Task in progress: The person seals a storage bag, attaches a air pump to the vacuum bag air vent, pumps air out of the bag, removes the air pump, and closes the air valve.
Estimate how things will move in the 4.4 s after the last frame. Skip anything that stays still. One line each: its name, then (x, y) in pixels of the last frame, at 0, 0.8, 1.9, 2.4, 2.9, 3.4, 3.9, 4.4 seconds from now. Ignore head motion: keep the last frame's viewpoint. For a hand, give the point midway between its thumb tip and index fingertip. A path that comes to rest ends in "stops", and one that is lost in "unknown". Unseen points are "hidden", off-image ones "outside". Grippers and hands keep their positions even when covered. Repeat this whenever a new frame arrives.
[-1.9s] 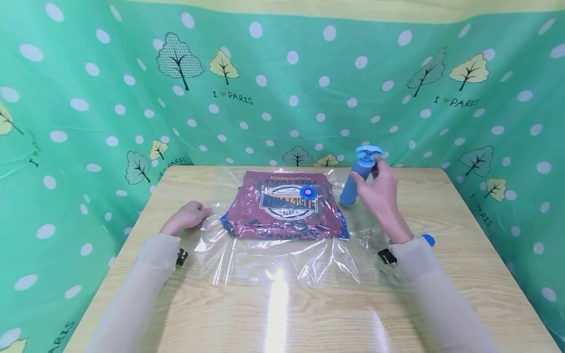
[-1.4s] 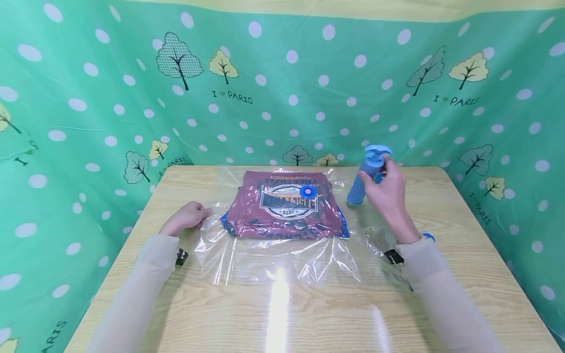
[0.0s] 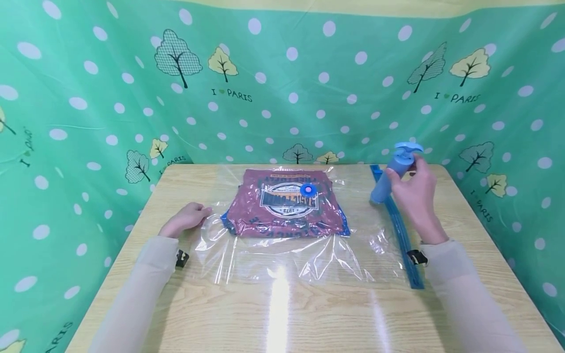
blue hand air pump: (393, 174) (412, 174) (434, 180) stops
right hand: (396, 162) (417, 162) (441, 168) (444, 167) (436, 226) (425, 238) (422, 242) (420, 241)

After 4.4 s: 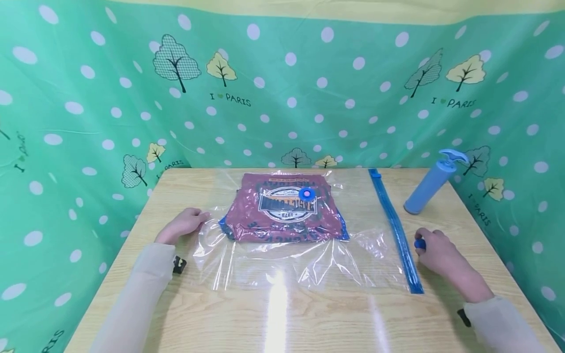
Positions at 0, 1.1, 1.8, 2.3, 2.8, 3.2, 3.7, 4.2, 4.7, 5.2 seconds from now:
small round blue valve cap: (420, 244) (420, 234) (406, 227) (393, 224) (385, 224) (378, 221) (367, 216) (357, 212) (349, 207) (340, 204)
right hand: (419, 245) (417, 238) (401, 227) (388, 225) (380, 223) (373, 221) (363, 217) (352, 212) (343, 208) (335, 205)

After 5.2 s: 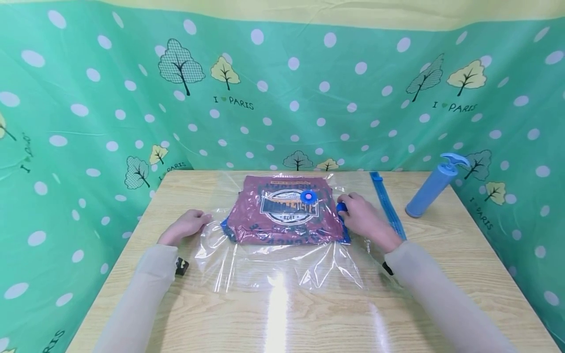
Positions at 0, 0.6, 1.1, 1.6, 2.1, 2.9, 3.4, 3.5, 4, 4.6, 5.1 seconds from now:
small round blue valve cap: (342, 207) (326, 202) (314, 197) (307, 196) stops
right hand: (336, 207) (321, 202) (309, 197) (303, 197) stops

